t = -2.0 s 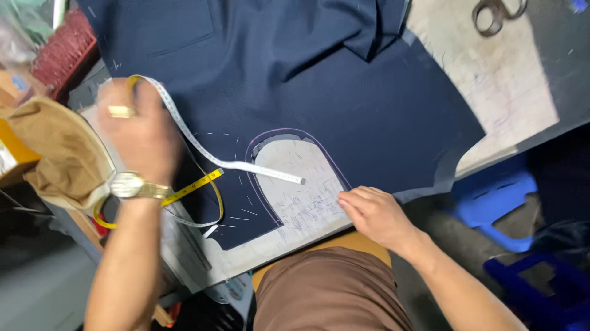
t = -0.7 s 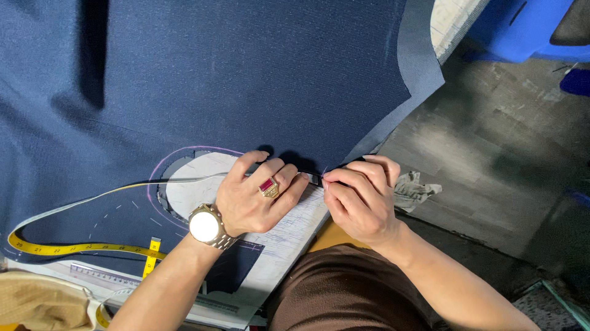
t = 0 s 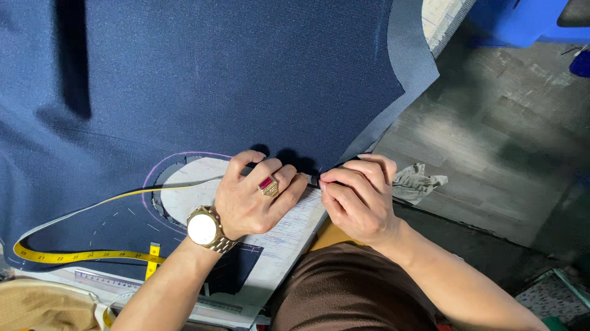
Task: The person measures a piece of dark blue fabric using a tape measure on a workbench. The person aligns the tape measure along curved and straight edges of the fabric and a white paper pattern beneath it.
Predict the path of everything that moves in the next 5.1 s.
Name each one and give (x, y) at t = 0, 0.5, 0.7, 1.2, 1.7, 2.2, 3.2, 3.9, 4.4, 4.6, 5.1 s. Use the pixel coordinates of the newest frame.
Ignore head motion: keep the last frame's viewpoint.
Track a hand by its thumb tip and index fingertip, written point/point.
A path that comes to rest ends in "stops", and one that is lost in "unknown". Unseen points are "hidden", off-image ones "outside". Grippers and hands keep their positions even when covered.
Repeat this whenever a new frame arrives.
yellow and white tape measure: (92, 256) (98, 252) (98, 251) (96, 251) (98, 244) (100, 244) (98, 247) (92, 245) (91, 241) (90, 242) (80, 247)
left hand: (299, 183)/(303, 182) (299, 185)/(304, 181) (299, 185)/(303, 183) (300, 182)/(302, 184) (282, 181)/(292, 173) (275, 181)/(285, 170) (275, 179)/(284, 172) (279, 173)/(279, 173) (250, 175)/(262, 167) stops
right hand: (327, 174)/(327, 194) (328, 172)/(327, 192) (329, 171)/(327, 192) (317, 181)/(321, 197) (315, 182)/(313, 190) (316, 181)/(314, 186) (315, 177)/(316, 188) (291, 175)/(289, 185) (292, 172)/(290, 182) (292, 171)/(290, 182) (287, 172)/(288, 183)

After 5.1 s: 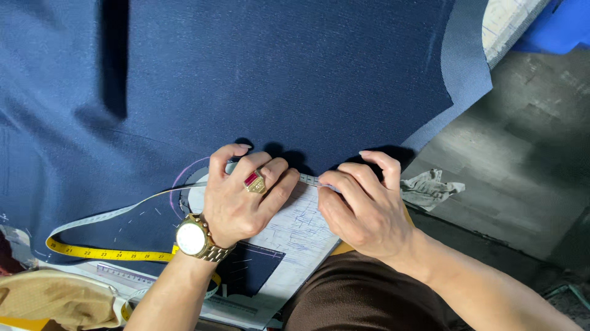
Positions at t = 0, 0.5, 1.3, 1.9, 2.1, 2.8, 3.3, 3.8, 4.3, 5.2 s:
yellow and white tape measure: (119, 255) (99, 261) (96, 258) (93, 261) (88, 262) (77, 258) (77, 258) (66, 263) (58, 254) (58, 251)
left hand: (290, 184)/(295, 179) (288, 183)/(290, 180) (260, 179)/(269, 175) (264, 174)/(268, 175) (267, 176)/(267, 177) (228, 172)/(239, 169) (227, 167)/(239, 167) (230, 168)/(234, 170) (200, 164)/(210, 167) (197, 163)/(213, 165)
right hand: (324, 184)/(324, 195) (299, 181)/(302, 194) (300, 178)/(304, 191) (294, 180)/(296, 190) (279, 177)/(282, 187) (275, 174)/(281, 185) (274, 174)/(280, 185) (242, 169)/(251, 180) (240, 165)/(251, 179) (241, 164)/(251, 180)

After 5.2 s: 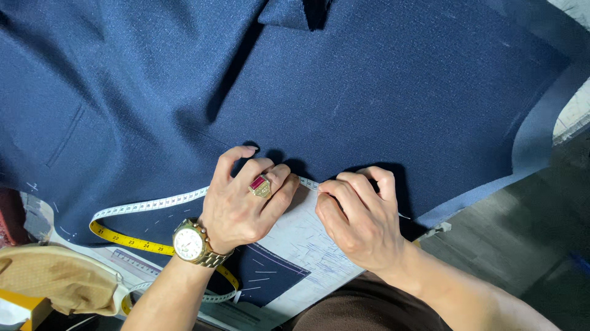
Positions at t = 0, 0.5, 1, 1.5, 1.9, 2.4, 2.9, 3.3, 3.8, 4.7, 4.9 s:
yellow and white tape measure: (147, 246) (133, 249) (125, 243) (124, 242) (125, 244) (120, 246) (110, 244) (110, 244) (109, 246) (97, 261) (94, 262)
left hand: (291, 184)/(294, 185) (286, 187)/(292, 187) (268, 179)/(271, 176) (262, 181)/(272, 173) (266, 184)/(274, 176) (265, 183)/(275, 177) (240, 187)/(247, 181) (240, 188)/(252, 178) (240, 189)/(251, 178) (230, 195)/(245, 182) (216, 201)/(231, 186)
right hand: (323, 189)/(326, 205) (302, 186)/(305, 196) (302, 180)/(303, 195) (301, 179)/(303, 195) (301, 179)/(303, 194) (286, 183)/(294, 195) (277, 176)/(281, 191) (277, 172)/(280, 192) (274, 178)/(278, 192) (245, 183)/(260, 192) (238, 183)/(260, 196)

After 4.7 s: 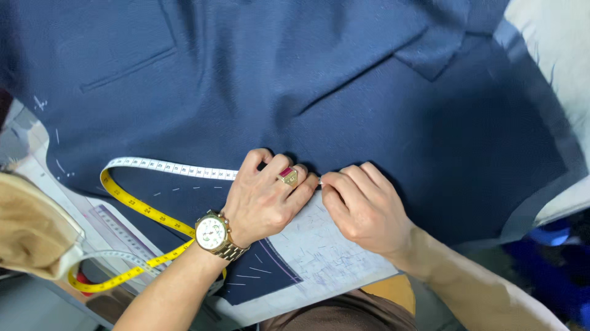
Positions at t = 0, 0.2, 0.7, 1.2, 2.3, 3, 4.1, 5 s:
yellow and white tape measure: (147, 211) (140, 211) (135, 213) (135, 210) (126, 215) (128, 218) (128, 224) (132, 229)
left hand: (308, 186)/(314, 179) (296, 188)/(304, 178) (283, 196)/(289, 182) (287, 192)/(291, 182) (276, 192)/(283, 178) (266, 199)/(271, 186) (266, 196)/(272, 185) (245, 212)/(253, 198)
right hand: (328, 180)/(328, 192) (318, 178)/(327, 196) (312, 178)/(325, 194) (315, 181)/(327, 194) (288, 178)/(301, 192) (295, 178)/(305, 195) (268, 178)/(283, 196) (256, 192)/(273, 196)

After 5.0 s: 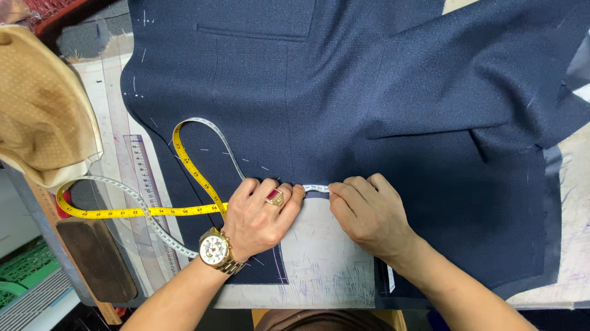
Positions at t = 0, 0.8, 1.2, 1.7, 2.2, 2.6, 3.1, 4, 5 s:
yellow and white tape measure: (194, 170) (194, 173) (191, 178) (193, 182) (186, 189) (185, 191) (185, 190) (186, 190) (188, 197)
left hand: (296, 199)/(301, 189) (295, 201)/(300, 189) (303, 200)/(298, 195) (301, 192)/(295, 189) (252, 203)/(257, 200) (242, 215)/(260, 205) (244, 209)/(256, 205) (245, 203)/(255, 205) (246, 214)/(258, 210)
right hand: (329, 186)/(329, 196) (328, 192)/(331, 198) (330, 182)/(336, 199) (305, 197)/(310, 195) (299, 201)/(310, 198) (292, 198)/(300, 199) (288, 195)/(295, 200) (288, 194)/(295, 201) (268, 204)/(274, 207)

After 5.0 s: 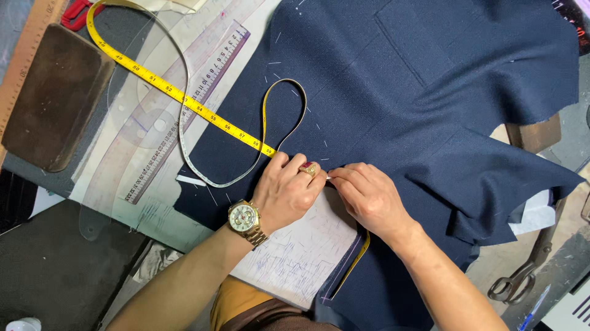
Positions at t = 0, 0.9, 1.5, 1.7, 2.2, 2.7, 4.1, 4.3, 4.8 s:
yellow and white tape measure: (264, 124) (255, 134) (254, 134) (254, 134) (254, 134) (254, 135) (252, 137) (252, 139) (239, 140)
left hand: (314, 173)/(316, 177) (293, 171)/(302, 174) (297, 177)/(304, 178) (302, 178)/(304, 178) (302, 179)/(304, 179) (299, 180)/(304, 179) (297, 179)/(300, 182) (299, 180)/(299, 186) (290, 189)/(288, 185)
right hand: (333, 178)/(332, 183) (328, 176)/(333, 185) (327, 177)/(332, 184) (327, 177)/(331, 184) (326, 176)/(331, 183) (327, 177)/(332, 185) (316, 180)/(318, 185) stops

